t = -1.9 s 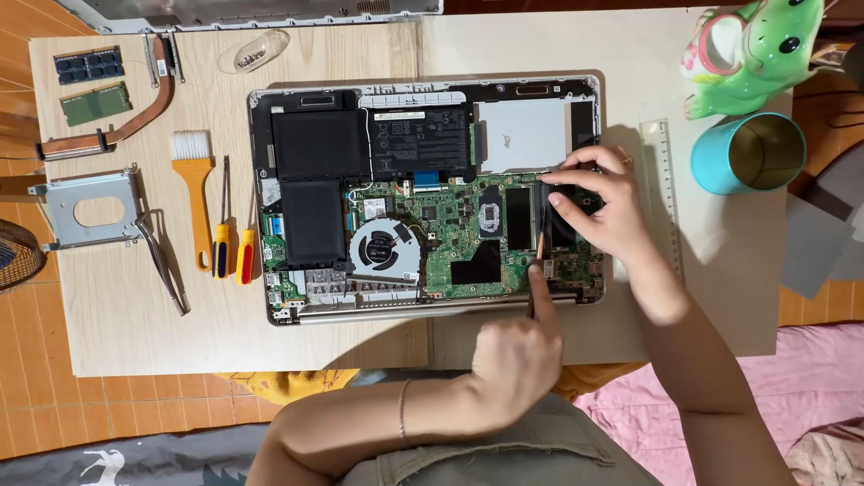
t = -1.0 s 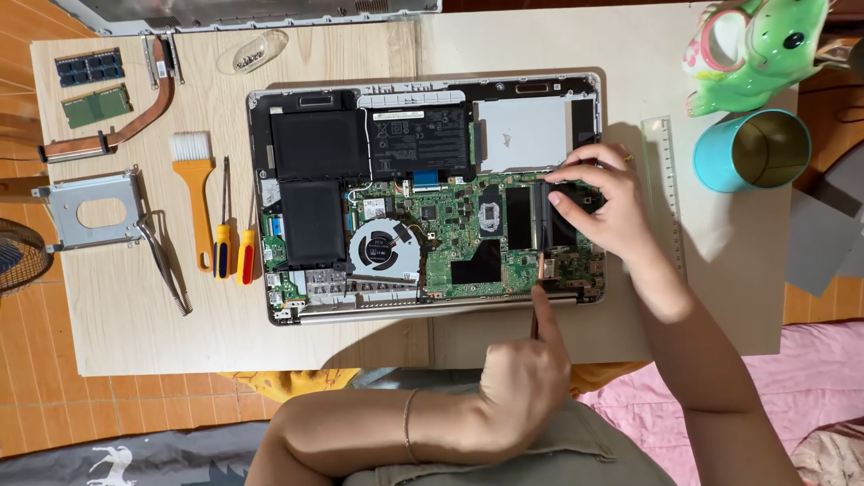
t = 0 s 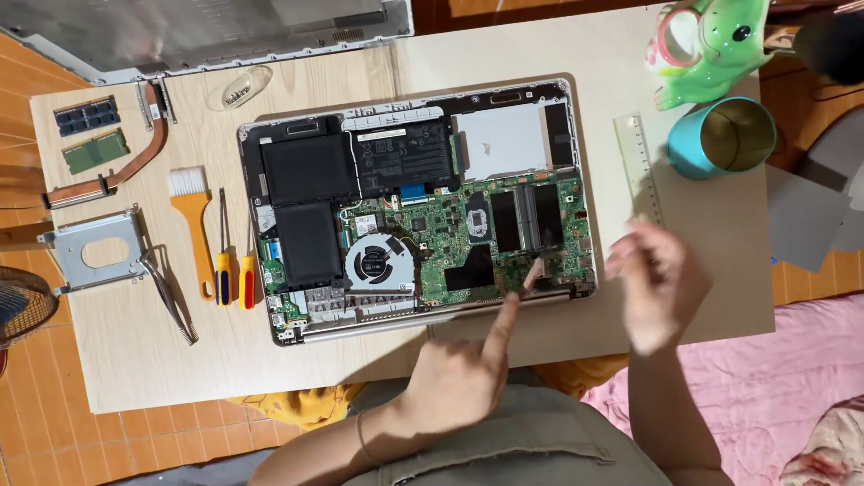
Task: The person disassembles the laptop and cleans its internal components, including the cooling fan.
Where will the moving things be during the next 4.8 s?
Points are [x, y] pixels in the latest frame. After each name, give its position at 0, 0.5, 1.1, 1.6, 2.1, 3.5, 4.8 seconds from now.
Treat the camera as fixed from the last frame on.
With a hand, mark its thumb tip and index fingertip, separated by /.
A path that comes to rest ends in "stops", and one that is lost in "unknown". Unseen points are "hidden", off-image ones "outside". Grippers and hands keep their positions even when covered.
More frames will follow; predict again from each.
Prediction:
thin copper-handled brush: [525, 285] [591, 264] [553, 247] [543, 239] [541, 220] [543, 258] [584, 198]
left hand: [493, 359]/[500, 298] [530, 362]/[540, 310] [460, 343]/[476, 307] stops
right hand: [621, 247]/[630, 230] [590, 271]/[597, 254] [555, 255]/[551, 229] [545, 248]/[538, 220] [540, 237]/[534, 211] [547, 274]/[539, 247] [595, 215]/[567, 198]

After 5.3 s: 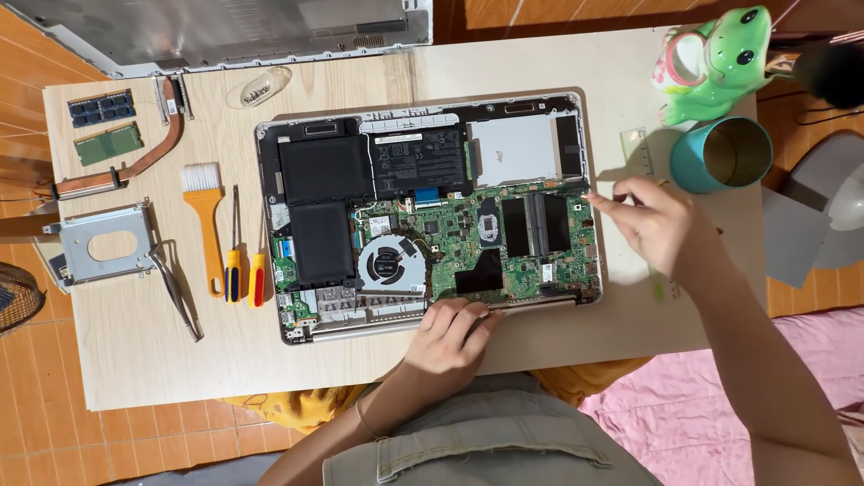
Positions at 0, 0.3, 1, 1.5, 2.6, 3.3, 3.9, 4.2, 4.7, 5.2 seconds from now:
thin copper-handled brush: [616, 200] [569, 203] [587, 227] [581, 234] [630, 234] [473, 306] [298, 296] [311, 292] [330, 272] [368, 222]
left hand: [477, 337]/[495, 310] [478, 336]/[495, 310] [479, 337]/[495, 311] [481, 332]/[495, 309] [479, 336]/[495, 312] [471, 346]/[466, 318] [291, 334]/[300, 313] [295, 327]/[300, 301] [318, 290]/[318, 269] [357, 238]/[355, 218]
right hand: [614, 212]/[589, 201] [570, 223]/[541, 206] [588, 235]/[558, 220] [582, 262]/[543, 250] [624, 257]/[587, 250] [478, 297]/[478, 280] [399, 299]/[405, 229] [412, 293]/[408, 234] [431, 206]/[425, 193] [433, 191]/[429, 183]

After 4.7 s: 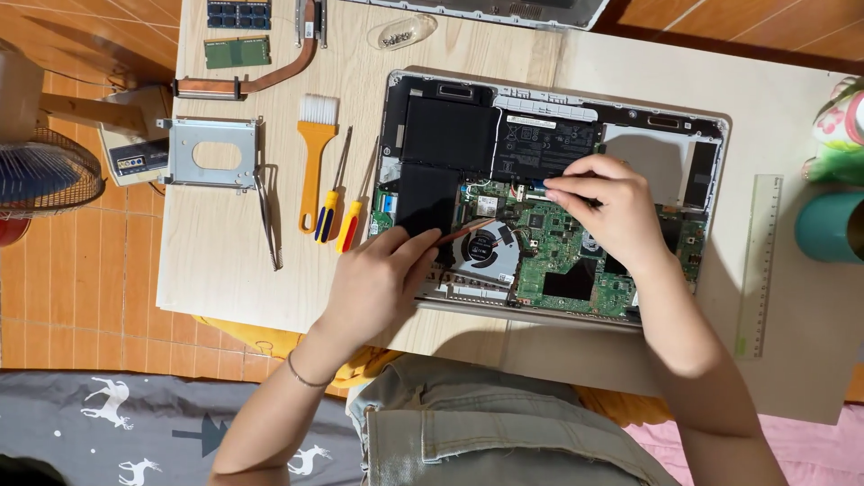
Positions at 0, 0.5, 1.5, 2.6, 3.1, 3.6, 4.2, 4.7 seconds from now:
thin copper-handled brush: [445, 239] [492, 198] [476, 185] [493, 179] [476, 184] [496, 193] [470, 207] [479, 207]
left hand: [429, 254]/[433, 233] [475, 212]/[480, 191] [462, 190]/[466, 184] [480, 172]/[486, 172] [460, 185]/[464, 181] [486, 195]/[489, 189] [448, 216]/[455, 202] [461, 214]/[465, 202]

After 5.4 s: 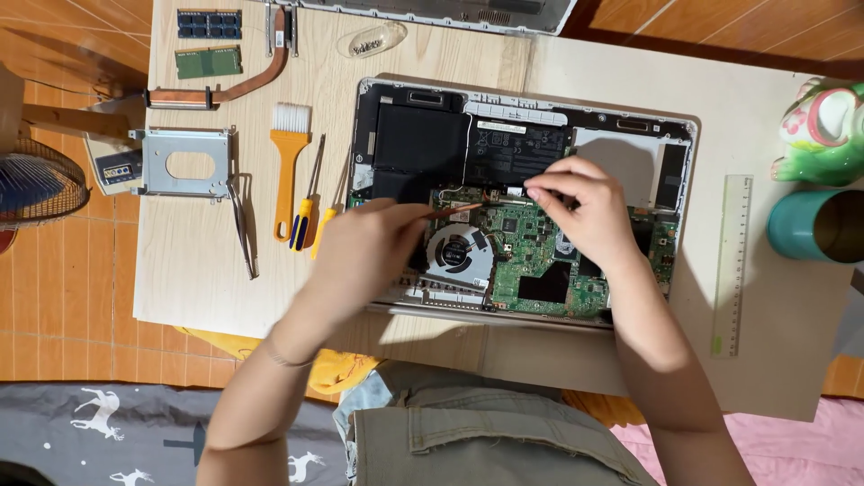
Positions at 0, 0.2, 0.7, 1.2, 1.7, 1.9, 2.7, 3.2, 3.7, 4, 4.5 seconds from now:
thin copper-handled brush: [440, 213] [419, 201] [447, 191] [439, 200] [445, 209] [446, 211] [452, 195] [458, 172] [464, 194] [461, 199] [457, 207]
left hand: [422, 223]/[425, 209] [399, 213]/[400, 196] [433, 200]/[437, 190] [427, 210]/[427, 200] [432, 223]/[435, 207] [431, 227]/[434, 211] [441, 201]/[442, 194] [443, 167]/[449, 163] [456, 204]/[454, 194] [449, 209]/[451, 198] [434, 222]/[445, 209]
right hand: [530, 193]/[528, 186] [522, 217]/[522, 205] [526, 214]/[527, 202] [523, 208]/[535, 199] [521, 210]/[523, 186] [521, 210]/[521, 187] [523, 208]/[523, 194] [522, 210]/[527, 191] [522, 209]/[527, 193] [522, 208]/[526, 197] [525, 215]/[523, 201]

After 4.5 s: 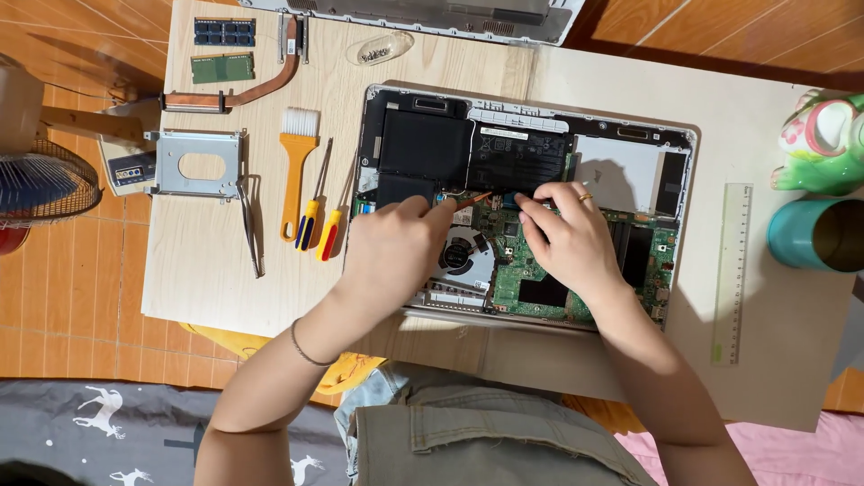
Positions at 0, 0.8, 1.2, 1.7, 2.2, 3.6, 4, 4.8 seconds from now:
thin copper-handled brush: [456, 207] [379, 228] [413, 260] [459, 244] [486, 247] [481, 246] [413, 238] [401, 257]
left hand: [434, 221]/[444, 209] [356, 255]/[361, 238] [390, 286]/[397, 266] [447, 277]/[453, 244] [484, 296]/[483, 252] [462, 311]/[467, 254] [402, 268]/[412, 242] [384, 286]/[386, 265]
right hand: [523, 216]/[521, 202] [519, 218]/[513, 206] [519, 205]/[483, 198] [515, 202]/[488, 192] [500, 201]/[484, 188] [505, 201]/[491, 188] [499, 205]/[490, 193] [486, 199]/[438, 191]

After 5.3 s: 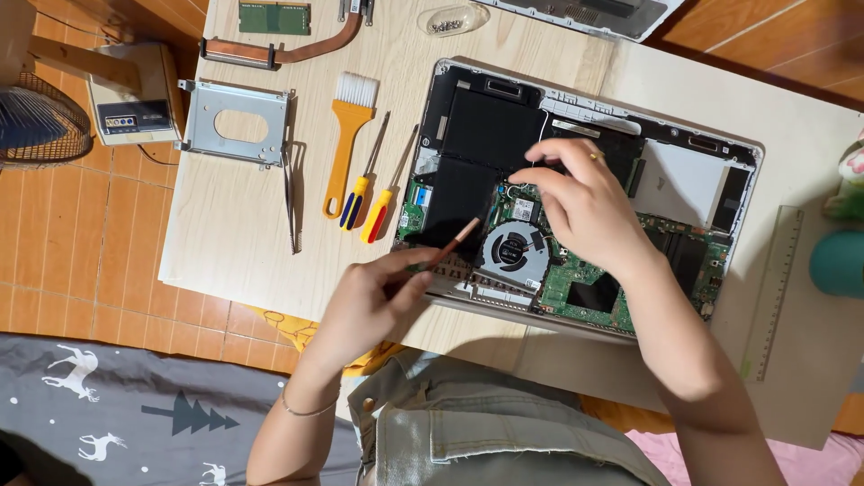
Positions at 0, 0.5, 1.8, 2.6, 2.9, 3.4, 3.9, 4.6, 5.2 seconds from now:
thin copper-handled brush: [444, 251] [448, 255] [467, 270] [501, 261] [503, 257] [478, 261] [479, 261] [469, 264] [519, 257]
silver laptop cooling fan: [514, 251] [517, 250] [549, 273] stops
left hand: [429, 280]/[434, 258] [430, 289]/[437, 269] [455, 296]/[457, 268] [487, 297]/[491, 265] [491, 289]/[496, 258] [465, 297]/[469, 265] [467, 300]/[472, 265] [454, 302]/[458, 271] [493, 308]/[509, 258]
right hand: [541, 193]/[518, 185] [499, 291]/[528, 218] [533, 207]/[509, 198] [537, 194]/[517, 197] [537, 194]/[516, 197] [540, 194]/[516, 196] [533, 196]/[515, 190] [525, 213]/[523, 201] [575, 187]/[571, 175]

